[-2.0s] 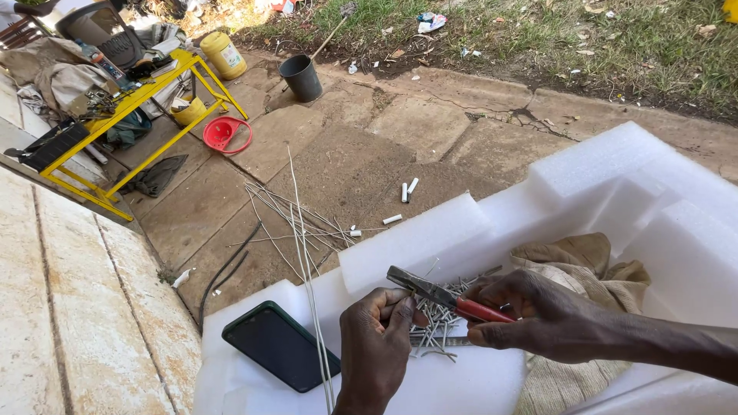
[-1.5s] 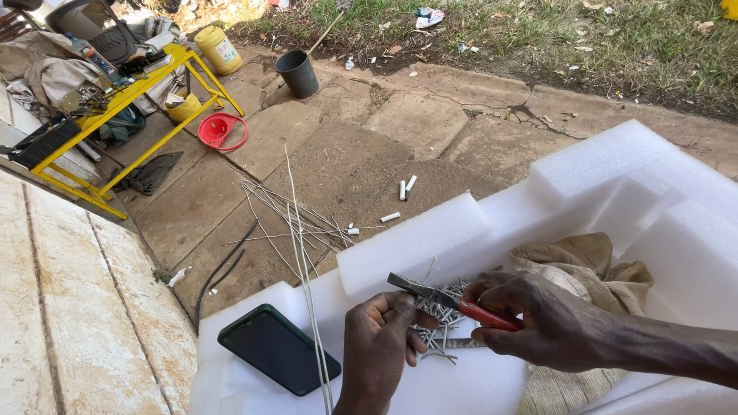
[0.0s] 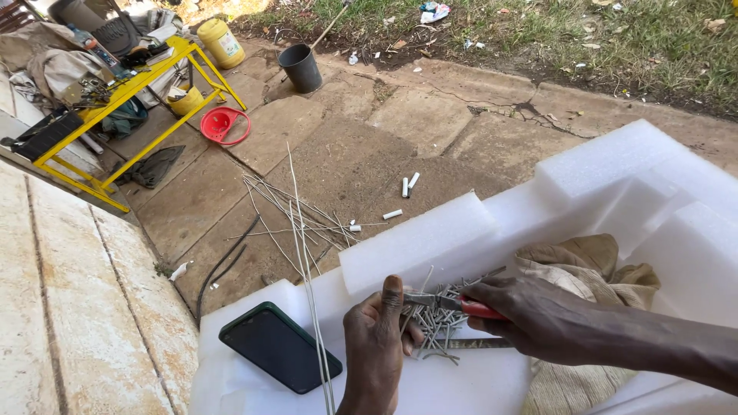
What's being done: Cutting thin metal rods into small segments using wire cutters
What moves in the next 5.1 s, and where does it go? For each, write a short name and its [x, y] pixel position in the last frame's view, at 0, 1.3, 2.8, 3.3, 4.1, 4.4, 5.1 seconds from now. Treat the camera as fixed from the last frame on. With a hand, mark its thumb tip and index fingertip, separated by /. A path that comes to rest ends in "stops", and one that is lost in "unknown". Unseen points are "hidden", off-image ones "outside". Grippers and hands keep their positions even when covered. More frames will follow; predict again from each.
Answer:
red-handled cutting pliers: [454, 304] [479, 310] [465, 286] [460, 303] [452, 309] [449, 306] [452, 311]
thin metal rod: [412, 311] [419, 306] [401, 296] [397, 288] [414, 306] [414, 305] [412, 311]
left hand: [392, 278]/[420, 294] [418, 307]/[424, 310] [401, 290]/[413, 307] [396, 289]/[407, 280] [422, 313]/[417, 301] [418, 312]/[415, 283] [405, 303]/[414, 280]
right hand: [465, 323]/[480, 320] [505, 322]/[470, 344] [484, 302]/[464, 269] [478, 319]/[472, 341] [463, 333]/[440, 328] [460, 331]/[428, 302] [465, 338]/[431, 300]

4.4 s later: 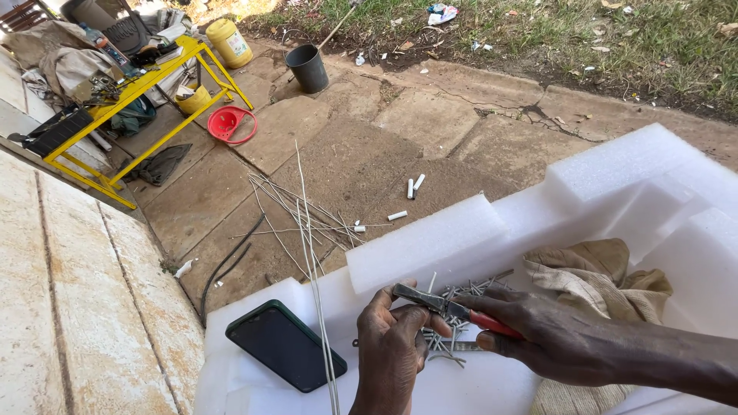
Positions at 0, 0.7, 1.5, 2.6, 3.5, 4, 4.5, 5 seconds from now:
red-handled cutting pliers: [459, 311] [462, 317] [471, 322] [468, 309] [489, 301] [489, 312] [485, 295] [475, 315]
thin metal rod: [423, 309] [421, 315] [427, 317] [417, 302] [416, 297] [418, 297] [421, 297] [402, 298]
left hand: [427, 316]/[424, 287] [415, 307]/[423, 283] [411, 283]/[428, 326] [411, 313]/[394, 268] [411, 300]/[435, 319] [416, 301]/[439, 314] [416, 302]/[436, 317] [400, 300]/[409, 281]
right hand: [471, 337]/[438, 307] [475, 344]/[441, 305] [484, 355]/[463, 306] [482, 337]/[455, 308] [498, 329]/[544, 343] [515, 341]/[486, 342] [499, 309]/[473, 284] [494, 332]/[496, 354]

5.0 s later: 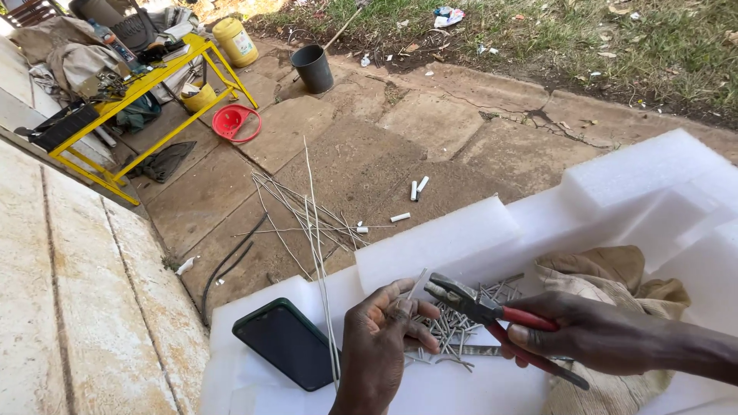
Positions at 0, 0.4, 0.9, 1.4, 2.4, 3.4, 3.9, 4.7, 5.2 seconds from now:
red-handled cutting pliers: [487, 316] [481, 315] [478, 317] [481, 321] [487, 339] [482, 293] [475, 304] [480, 299] [486, 305]
thin metal rod: [413, 297] [425, 304] [443, 314] [440, 321] [448, 333] [436, 292] [433, 297] stops
left hand: [411, 299]/[420, 280] [428, 299]/[421, 287] [445, 309]/[442, 311] [425, 278]/[461, 317] [421, 301]/[415, 347] [437, 302]/[451, 313] [438, 302]/[449, 315] [444, 315]/[450, 310] [445, 314]/[454, 315]
right hand: [506, 334]/[508, 356] [493, 339]/[460, 332] [488, 343]/[455, 324] [491, 346]/[448, 311] [497, 340]/[498, 336] [493, 306]/[502, 333] [494, 327]/[467, 323] [491, 329]/[460, 302] [495, 329]/[525, 353]

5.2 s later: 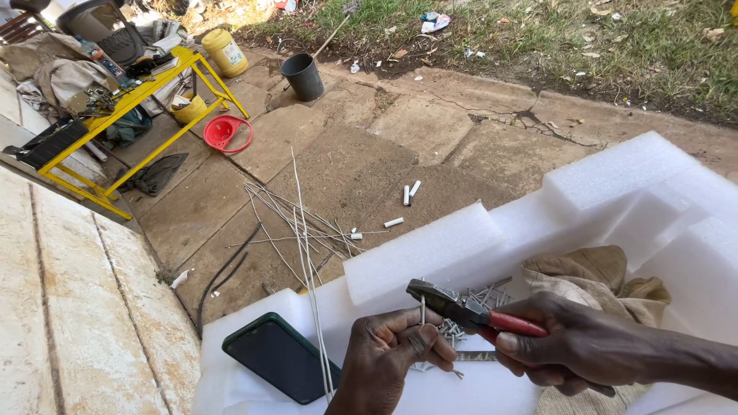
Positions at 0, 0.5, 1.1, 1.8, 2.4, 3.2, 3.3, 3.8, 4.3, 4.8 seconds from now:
red-handled cutting pliers: [477, 317] [482, 300] [479, 299] [486, 322] [484, 314] [506, 366] [504, 364] [497, 368] stops
thin metal rod: [422, 314] [422, 310] [423, 301] [426, 313] [426, 328] hidden hidden hidden hidden hidden
long thin metal rod: [316, 314] [316, 314] [316, 314] [316, 314] [316, 314] [316, 314] [316, 314] [316, 314] [372, 326] [559, 317]
left hand: [436, 328]/[446, 327] [417, 313]/[429, 325] [425, 316]/[439, 326] [432, 323]/[450, 333] [437, 329]/[447, 364] [351, 294]/[349, 280] [349, 297]/[340, 275] [320, 304]/[313, 279] [313, 266]/[316, 264] [320, 237]/[331, 235]
right hand: [487, 341]/[517, 364] [516, 317]/[472, 282] [518, 315]/[468, 287] [496, 349]/[480, 354] [498, 328]/[465, 300] [535, 372]/[541, 381] [531, 368]/[539, 372] [514, 380]/[525, 364] [513, 388]/[532, 371] [515, 390]/[539, 370]

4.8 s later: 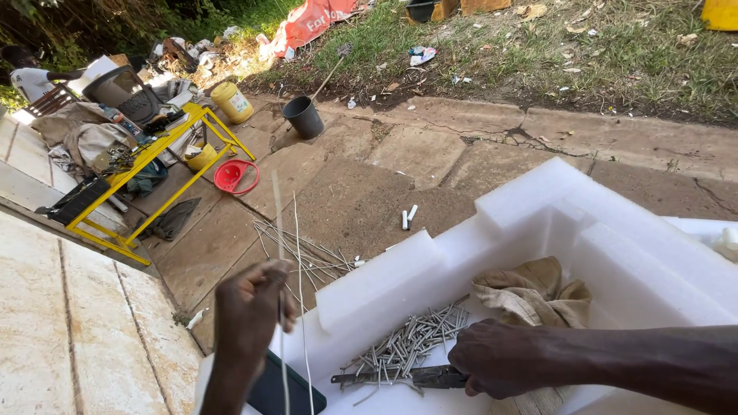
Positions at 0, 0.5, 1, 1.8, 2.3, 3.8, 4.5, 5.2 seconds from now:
red-handled cutting pliers: [454, 376] [457, 372] [466, 334] [461, 330] [467, 321] [475, 297] [475, 300] [481, 295]
long thin metal rod: [281, 302] [343, 375] [339, 368] [382, 347] [389, 337] [350, 281] [358, 273] [355, 281]
left hand: [285, 268]/[298, 266] [393, 367]/[404, 342] [397, 375]/[413, 334] [430, 367]/[430, 338] [429, 367]/[434, 345] [414, 299]/[398, 333] [415, 303]/[404, 333] [420, 300]/[400, 336]
right hand: [468, 393]/[490, 374] [467, 389]/[493, 365] [478, 361]/[476, 363] [476, 356]/[504, 344] [482, 344]/[506, 338] [478, 315]/[497, 319] [479, 319]/[498, 326] [491, 308]/[476, 280]

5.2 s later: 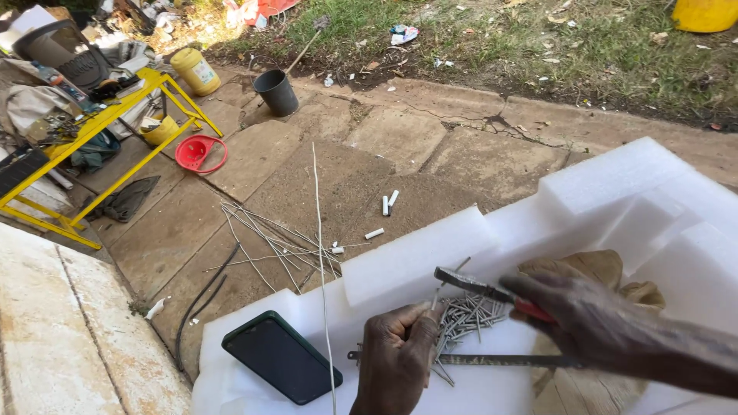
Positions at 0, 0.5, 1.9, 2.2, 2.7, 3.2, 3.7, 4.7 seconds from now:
red-handled cutting pliers: [503, 296] [491, 338] [482, 330] [486, 333] [482, 321] [498, 304] [503, 319] [505, 310]
long thin metal rod: [432, 311] [412, 321] [441, 343] [438, 352] [443, 332] [427, 321] stops
left hand: [442, 305]/[420, 347] [412, 320]/[436, 297] [454, 330]/[432, 292] [436, 300]/[449, 326] [450, 330]/[460, 361] [433, 320]/[444, 350] [431, 320]/[450, 317] [433, 322]/[450, 321]
right hand: [516, 312]/[496, 280] [505, 359]/[514, 384] [491, 355]/[473, 340] [489, 356]/[507, 358] [489, 340]/[484, 340] [504, 325]/[526, 330] [529, 329]/[506, 360] [513, 336]/[502, 341]

